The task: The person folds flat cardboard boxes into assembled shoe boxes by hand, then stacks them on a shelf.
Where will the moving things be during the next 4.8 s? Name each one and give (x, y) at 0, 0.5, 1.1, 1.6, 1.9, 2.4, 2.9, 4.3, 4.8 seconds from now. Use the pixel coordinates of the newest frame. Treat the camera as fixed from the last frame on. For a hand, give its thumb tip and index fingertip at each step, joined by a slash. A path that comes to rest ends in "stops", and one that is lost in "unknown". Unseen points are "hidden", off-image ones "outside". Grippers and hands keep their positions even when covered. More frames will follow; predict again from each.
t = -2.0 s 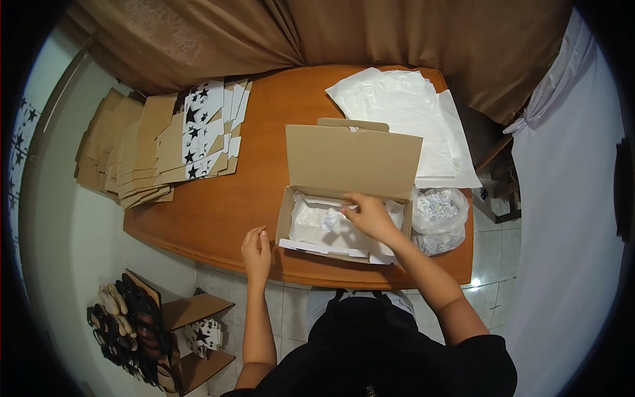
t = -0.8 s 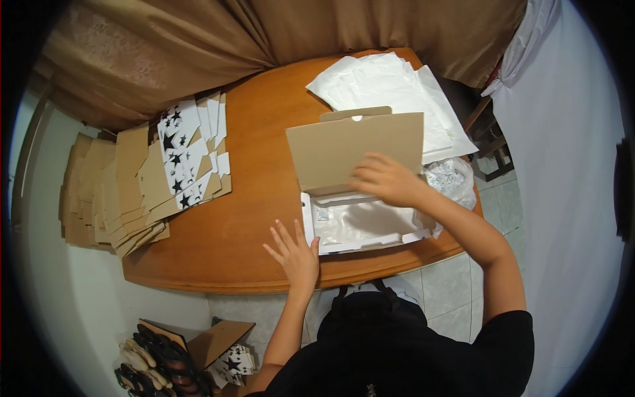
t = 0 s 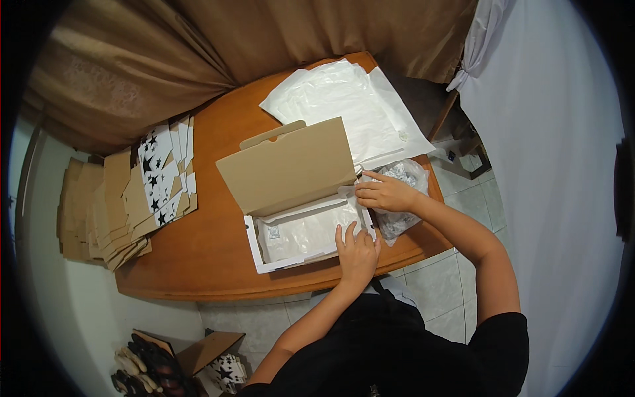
star-patterned shoe box: (304, 214) (296, 212) (296, 231) (297, 220) (295, 217) (295, 214) (295, 212) (291, 205) (293, 204)
left hand: (377, 241)/(368, 235) (374, 235)/(366, 232) (260, 237)/(242, 222) (270, 252)/(277, 238) (270, 250)/(277, 237) (274, 251)/(277, 235) (279, 249)/(277, 236) (265, 237)/(275, 224) (273, 241)/(273, 232)
right hand: (368, 203)/(359, 198) (342, 187)/(328, 183) (319, 185)/(309, 181) (330, 250)/(324, 238) (328, 243)/(320, 235) (325, 242)/(320, 236) (321, 244)/(311, 232) (317, 236)/(301, 228) (311, 241)/(309, 233)

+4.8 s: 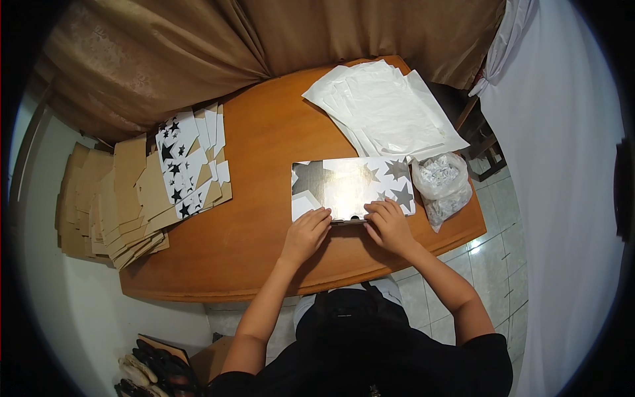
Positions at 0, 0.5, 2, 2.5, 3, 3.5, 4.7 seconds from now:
star-patterned shoe box: (352, 190) (352, 191) (331, 186) (325, 190) (336, 247) (298, 350) hidden
left hand: (329, 228)/(330, 219) (349, 230)/(347, 225) (312, 206)/(305, 191) (313, 249)/(291, 212) (325, 270)/(300, 225) (318, 344)/(283, 344) unknown
right hand: (368, 227)/(368, 219) (366, 236)/(364, 229) (378, 189)/(386, 192) (354, 239)/(365, 208) (361, 262)/(371, 203) (345, 325)/(307, 329) unknown

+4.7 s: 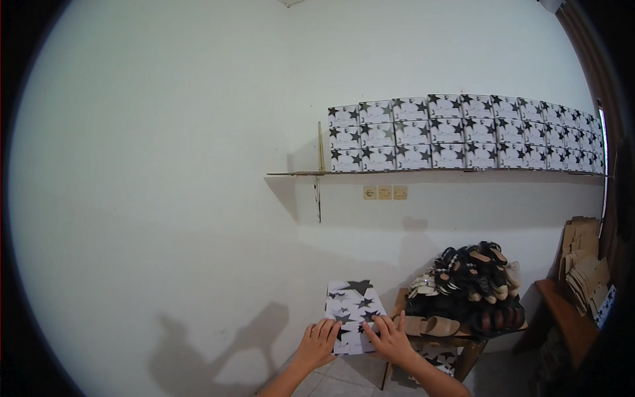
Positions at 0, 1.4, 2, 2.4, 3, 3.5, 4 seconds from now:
star-patterned shoe box: (354, 316) (311, 162) (319, 163) (320, 163) (320, 163) hidden hidden
left hand: (334, 351)/(339, 322) (314, 182)/(308, 167) (321, 184)/(321, 172) (332, 192)/(329, 178) (424, 331)/(434, 317) (512, 388)/(527, 375) unknown
right hand: (373, 341)/(364, 323) (316, 183)/(322, 163) (324, 179)/(335, 166) (336, 189)/(340, 177) (429, 342)/(445, 335) (509, 392)/(526, 388) unknown

